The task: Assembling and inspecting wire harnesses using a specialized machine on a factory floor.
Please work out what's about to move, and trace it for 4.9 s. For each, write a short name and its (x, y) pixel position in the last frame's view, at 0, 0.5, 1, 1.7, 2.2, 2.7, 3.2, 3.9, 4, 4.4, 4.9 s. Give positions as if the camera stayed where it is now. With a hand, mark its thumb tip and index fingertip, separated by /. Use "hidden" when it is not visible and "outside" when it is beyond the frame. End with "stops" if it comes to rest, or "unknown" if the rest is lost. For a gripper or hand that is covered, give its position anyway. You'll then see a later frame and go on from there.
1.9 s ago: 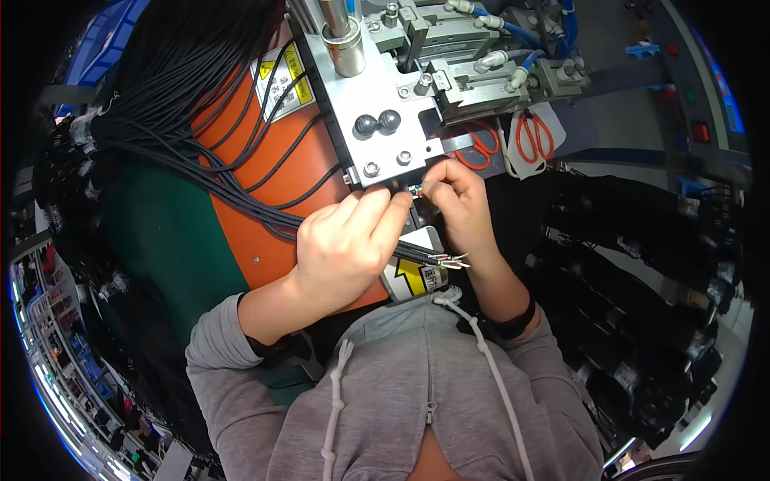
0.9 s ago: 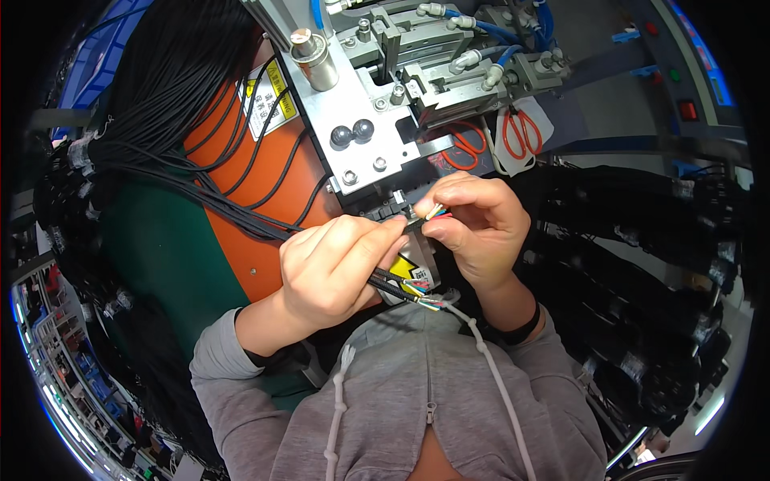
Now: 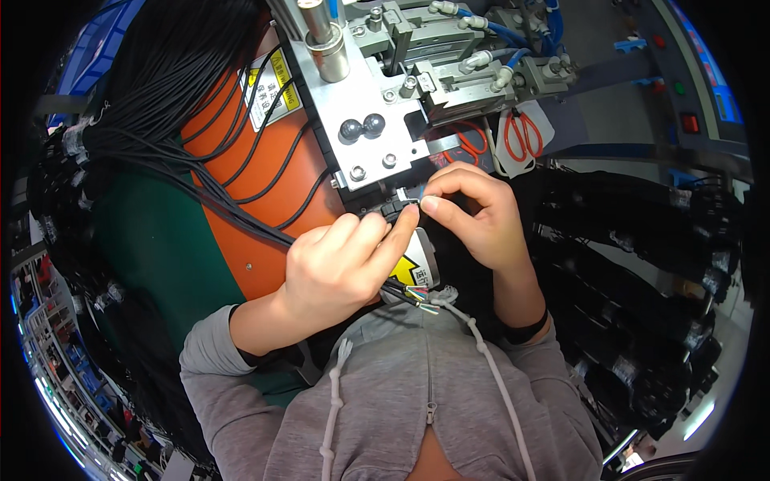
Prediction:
left hand: (373, 246)/(406, 214) (364, 233)/(395, 195) (362, 231)/(370, 206) (395, 243)/(394, 218) (366, 234)/(382, 212) (374, 240)/(402, 206) (369, 229)/(394, 198) (371, 232)/(376, 208) (381, 231)/(388, 207) (394, 239)/(391, 216) (366, 231)/(385, 208)
right hand: (422, 208)/(433, 207) (411, 189)/(418, 193) (405, 187)/(411, 185) (421, 240)/(436, 214) (417, 208)/(431, 205) (414, 192)/(424, 192) (413, 191)/(420, 192) (408, 246)/(418, 232) (409, 252)/(420, 236) (403, 227)/(419, 210) (414, 211)/(426, 205)

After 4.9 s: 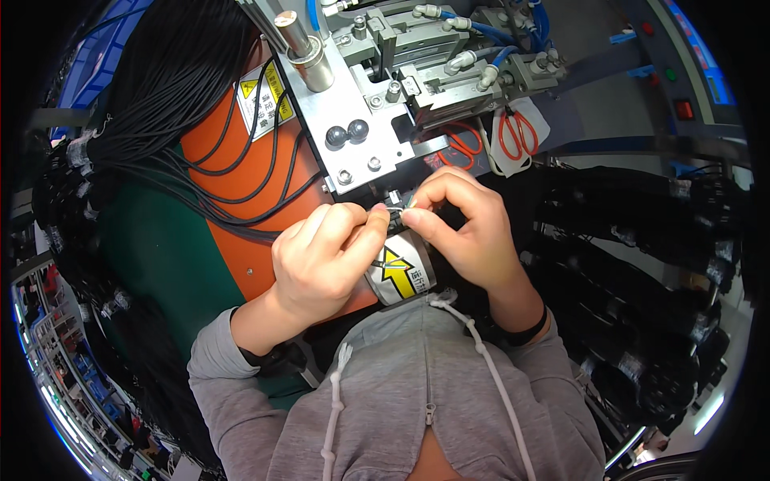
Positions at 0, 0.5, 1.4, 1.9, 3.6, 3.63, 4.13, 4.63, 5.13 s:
left hand: (362, 233)/(379, 210) (367, 237)/(395, 202) (365, 232)/(390, 199) (362, 231)/(386, 204) (372, 238)/(396, 204) (371, 236)/(396, 204) (373, 225)/(385, 199) (353, 236)/(359, 211) (388, 239)/(388, 221)
right hand: (408, 211)/(420, 206) (409, 193)/(414, 192) (404, 198)/(412, 196) (406, 193)/(413, 192) (411, 195)/(417, 189) (411, 196)/(418, 191) (405, 193)/(409, 191) (397, 228)/(404, 215) (403, 234)/(415, 220)

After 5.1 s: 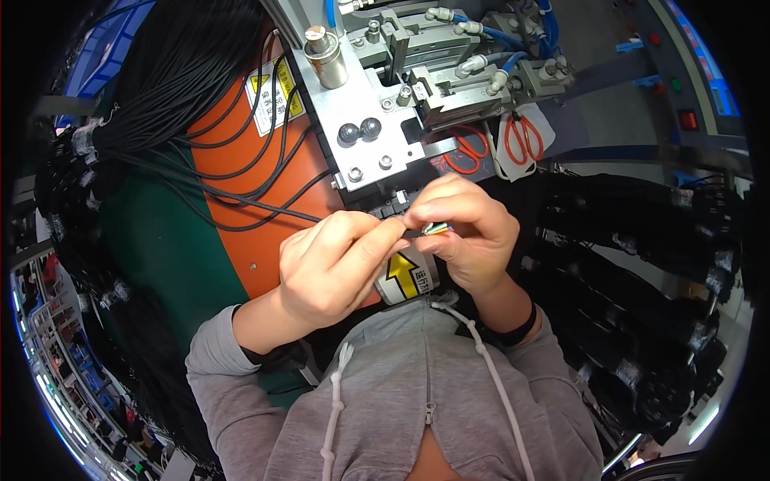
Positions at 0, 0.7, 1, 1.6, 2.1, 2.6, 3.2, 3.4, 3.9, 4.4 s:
black cable bundle tied with clear wrap: (144, 125) (146, 126) (144, 128) (145, 128) (144, 127) (148, 117) (148, 116) (166, 112) stops
left hand: (393, 238)/(395, 220) (372, 240)/(395, 213) (381, 244)/(404, 217) (376, 236)/(391, 202) (380, 228)/(388, 206) (379, 226)/(388, 205) (262, 50)/(230, 37) (276, 22)/(237, 20) (278, 21)/(253, 17) (265, 3)/(239, 4)
right hand: (409, 233)/(422, 219) (425, 224)/(436, 217) (427, 222)/(436, 218) (414, 192)/(420, 194) (420, 185)/(423, 189) (418, 179)/(423, 184) (396, 269)/(396, 274) (360, 301)/(359, 300) (366, 279)/(364, 271) (368, 273)/(367, 267)

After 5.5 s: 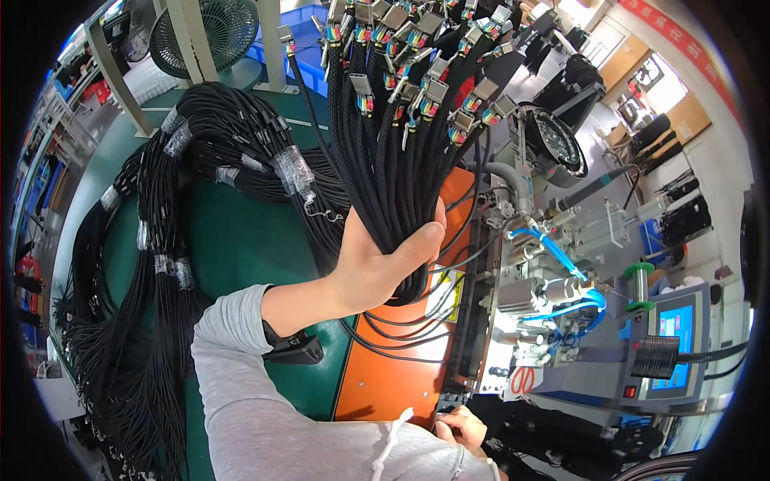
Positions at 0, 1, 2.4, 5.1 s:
black cable bundle tied with clear wrap: (331, 222) (338, 135) stops
left hand: (441, 228)/(439, 207) (456, 115)/(469, 79) (253, 121)/(244, 74) unknown
right hand: (433, 422)/(438, 419) (428, 420)/(434, 414) (480, 424)/(480, 418) unknown

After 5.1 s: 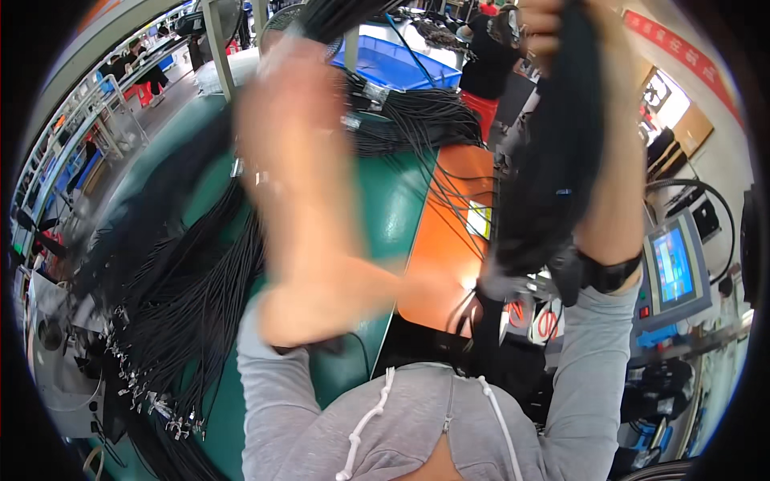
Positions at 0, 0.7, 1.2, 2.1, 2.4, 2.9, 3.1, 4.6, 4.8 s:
black cable bundle tied with clear wrap: (331, 18) (384, 110) (372, 154) (338, 156) (344, 155) (376, 160) (399, 172) (456, 197) (450, 197)
left hand: (452, 226)/(273, 72) (311, 11)/(250, 12) (407, 210)/(413, 237) (389, 205)/(392, 217) (382, 212)/(386, 219) (389, 245)/(386, 211) (460, 288)/(490, 263) (496, 301)/(505, 289) (495, 302)/(503, 292)
right hand: outside/(550, 5) (468, 282)/(431, 283) (417, 228)/(413, 235) (391, 222)/(388, 228) (405, 218)/(400, 222) (480, 298)/(464, 295) (496, 316)/(478, 315) (508, 298)/(520, 294) (503, 302)/(512, 298)

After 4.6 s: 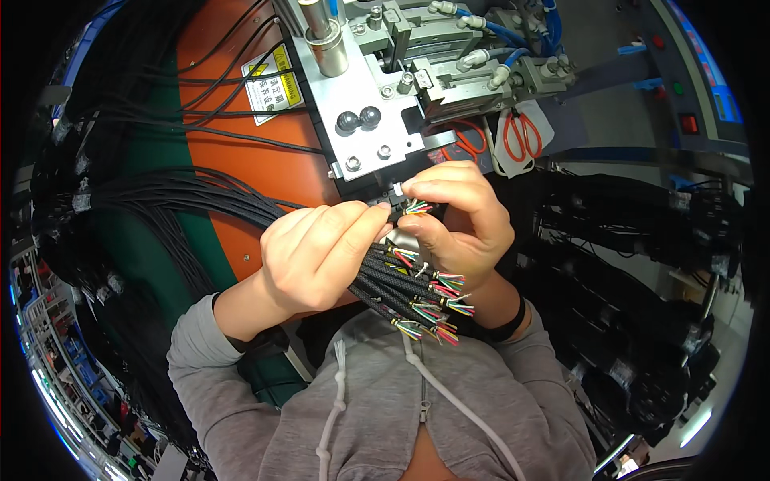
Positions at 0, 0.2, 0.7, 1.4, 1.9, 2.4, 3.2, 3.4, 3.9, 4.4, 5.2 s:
left hand: (377, 229)/(376, 206) (380, 230)/(380, 208) (377, 234)/(390, 216) (370, 225)/(389, 194) (363, 215)/(369, 198) (382, 227)/(390, 203) (374, 222)/(377, 204) (374, 227)/(386, 204) (373, 223)/(400, 195) (373, 219)/(385, 191) (382, 231)/(382, 209)
right hand: (396, 219)/(417, 196) (393, 223)/(407, 208) (421, 221)/(433, 214) (414, 184)/(420, 186) (407, 179)/(414, 180) (400, 231)/(410, 219) (405, 204)/(418, 195) (412, 212)/(422, 206) (414, 190)/(420, 189) (406, 187)/(415, 187) (399, 225)/(410, 209)

